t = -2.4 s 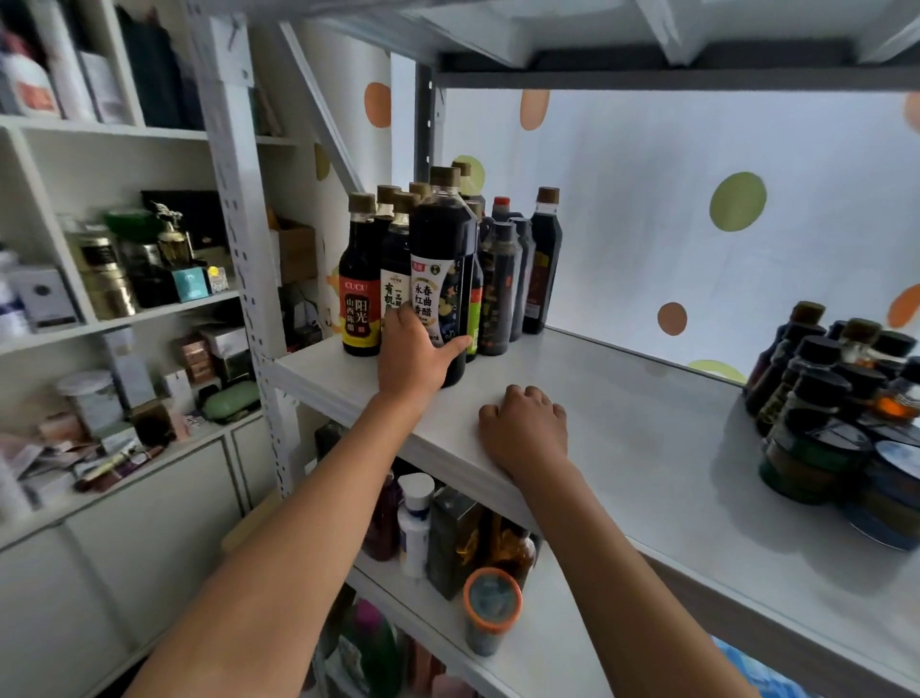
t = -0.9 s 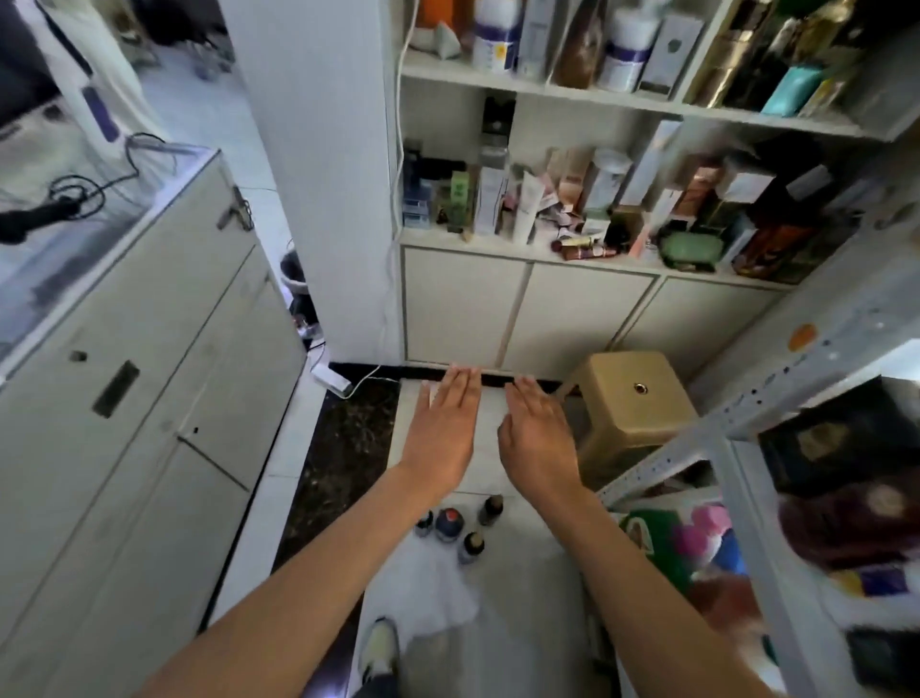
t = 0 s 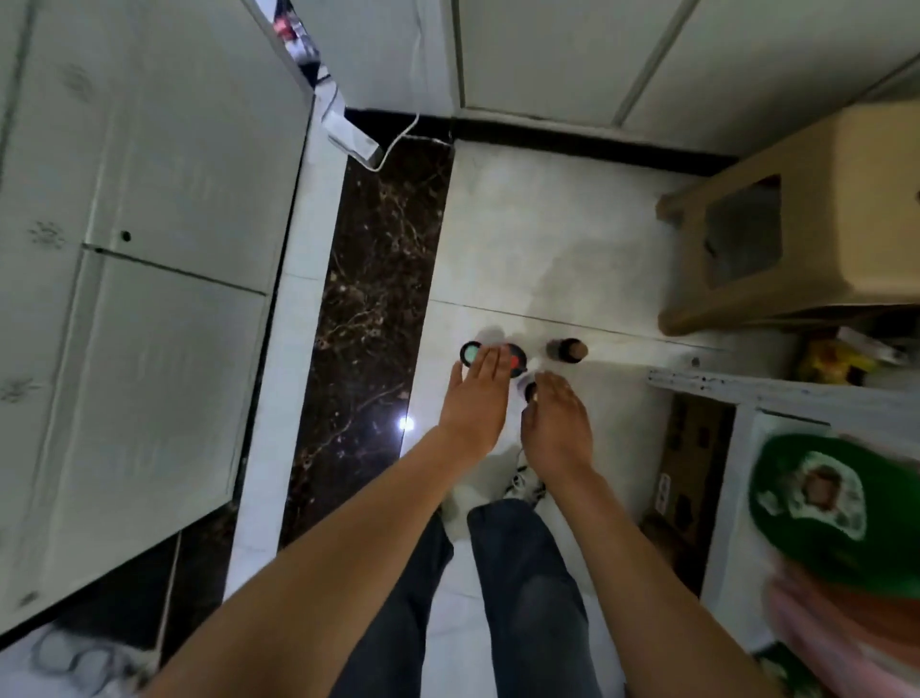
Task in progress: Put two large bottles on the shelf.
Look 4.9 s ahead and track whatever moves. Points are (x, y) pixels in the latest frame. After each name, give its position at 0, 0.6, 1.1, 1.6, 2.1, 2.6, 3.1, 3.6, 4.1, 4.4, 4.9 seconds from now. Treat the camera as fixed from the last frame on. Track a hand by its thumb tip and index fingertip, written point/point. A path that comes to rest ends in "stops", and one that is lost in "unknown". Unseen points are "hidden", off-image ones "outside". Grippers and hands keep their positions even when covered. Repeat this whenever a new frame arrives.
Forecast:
dark bottle with mint green cap: (470, 354) (474, 354) (477, 363) (475, 421) (542, 562) hidden hidden hidden hidden hidden hidden
dark bottle with gold cap and red-white label: (530, 390) (530, 391) (531, 397) (539, 436) (666, 583) hidden hidden hidden hidden hidden hidden
left hand: (487, 390)/(501, 340) (468, 376)/(473, 351) (469, 371)/(470, 355) (468, 433)/(470, 411) (528, 690)/(565, 586) unknown
right hand: (535, 405)/(536, 376) (524, 404)/(534, 391) (544, 408)/(544, 395) (546, 454)/(554, 435) (650, 678)/(695, 640) unknown

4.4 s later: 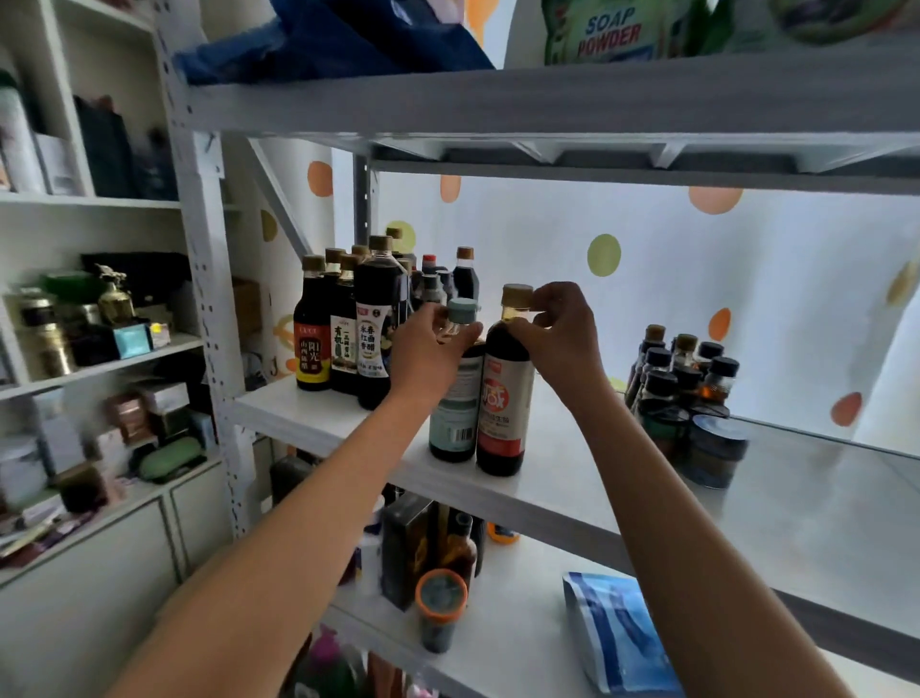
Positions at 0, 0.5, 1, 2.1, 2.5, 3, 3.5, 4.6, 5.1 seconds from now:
dark bottle with mint green cap: (457, 389) (453, 383) (455, 382) (457, 347) (462, 332) (471, 322) (468, 325) (463, 340) (463, 340)
dark bottle with gold cap and red-white label: (506, 384) (505, 385) (508, 381) (499, 330) (497, 318) (496, 313) (495, 312) (451, 326) hidden
left hand: (483, 321)/(452, 312) (481, 415)/(443, 378) (487, 436)/(438, 393) (481, 394)/(439, 367) (478, 375)/(441, 356) (486, 367)/(453, 353) (471, 374)/(456, 366) (344, 460)/(348, 434) (103, 599)/(105, 558)
right hand: (509, 325)/(532, 303) (487, 416)/(523, 372) (502, 416)/(519, 374) (491, 359)/(509, 330) (495, 357)/(502, 332) (490, 364)/(493, 355) (495, 367)/(493, 353) (373, 448)/(387, 408) (115, 580)/(133, 525)

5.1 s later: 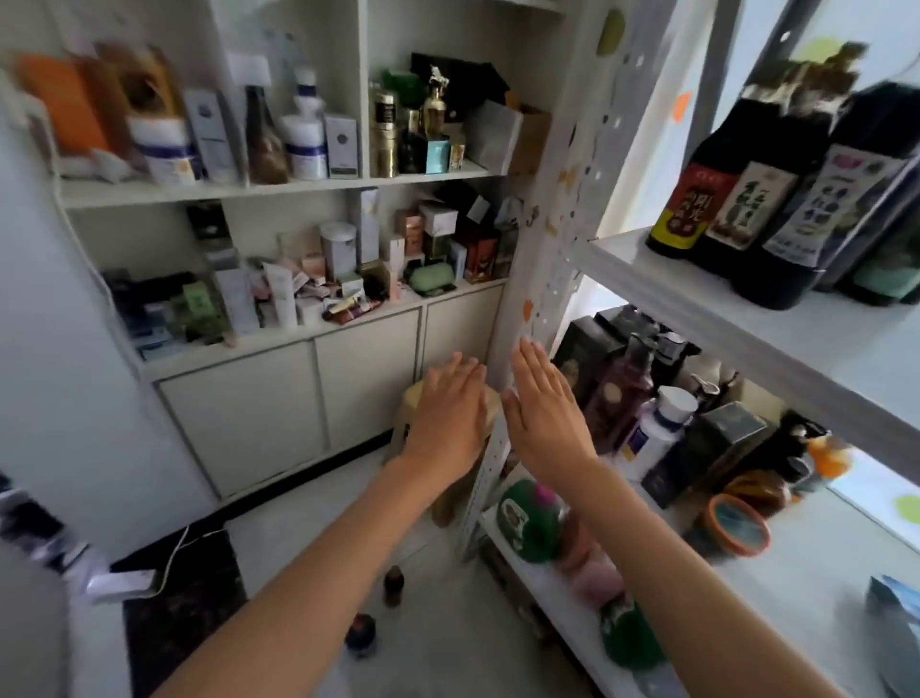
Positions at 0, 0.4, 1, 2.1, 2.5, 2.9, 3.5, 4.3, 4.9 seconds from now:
vinegar jug with red cap: (361, 635) (361, 635) hidden (355, 627) (358, 627) (369, 603) (343, 490) (473, 333) (910, 189)
amber sesame oil bottle with red label: (392, 586) (392, 586) (392, 586) (380, 575) (385, 580) (389, 559) (382, 462) (527, 350) outside
left hand: (486, 393)/(482, 358) (394, 436)/(392, 408) (350, 499)/(337, 483) (365, 630)/(354, 620) (357, 622)/(352, 621) (362, 597)/(359, 599) (345, 479)/(333, 474) (484, 261)/(462, 239) outside/(913, 30)
right hand: (507, 384)/(517, 340) (416, 419)/(417, 384) (371, 476)/(366, 455) (387, 584)/(384, 575) (396, 583)/(394, 578) (395, 569)/(394, 560) (383, 468)/(386, 455) (520, 250)/(538, 230) outside

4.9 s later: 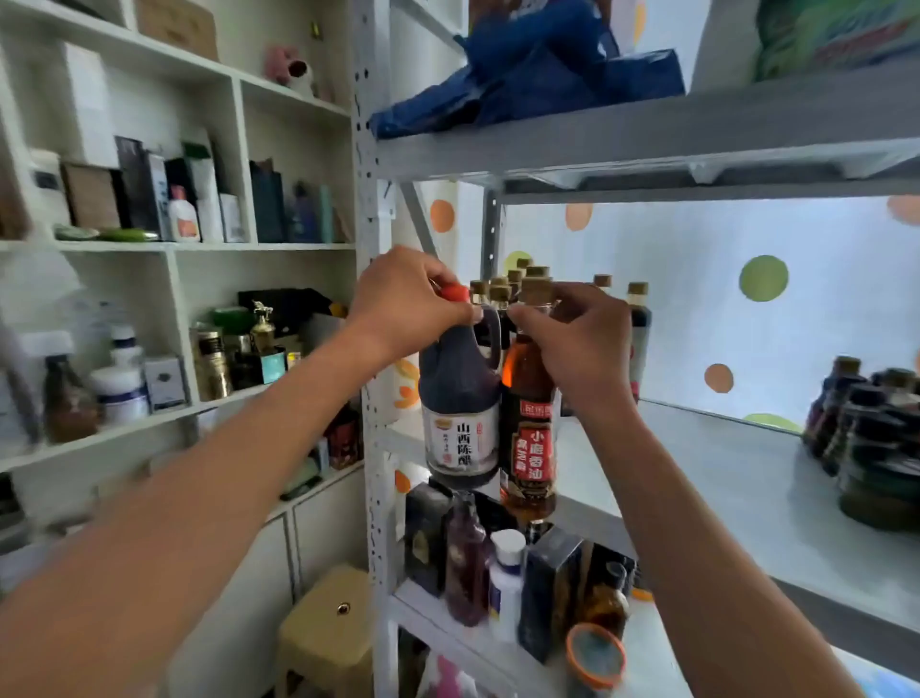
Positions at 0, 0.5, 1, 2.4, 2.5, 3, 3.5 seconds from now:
vinegar jug with red cap: (460, 399) (579, 394) (587, 398) (589, 390) (590, 388) (589, 386) (597, 377)
amber sesame oil bottle with red label: (530, 410) (642, 393) (649, 392) (622, 333) (621, 329) (617, 330) (619, 312)
left hand: (485, 315)/(466, 296) (618, 320)/(587, 320) (620, 321)/(598, 297) (617, 429)/(554, 386) (618, 430)/(558, 388) (612, 435)/(557, 396) (618, 416)/(567, 384)
right hand: (515, 305)/(527, 294) (637, 301)/(651, 293) (646, 309)/(662, 301) (610, 387)/(618, 370) (606, 386)/(613, 372) (604, 397)/(610, 394) (640, 434)/(635, 422)

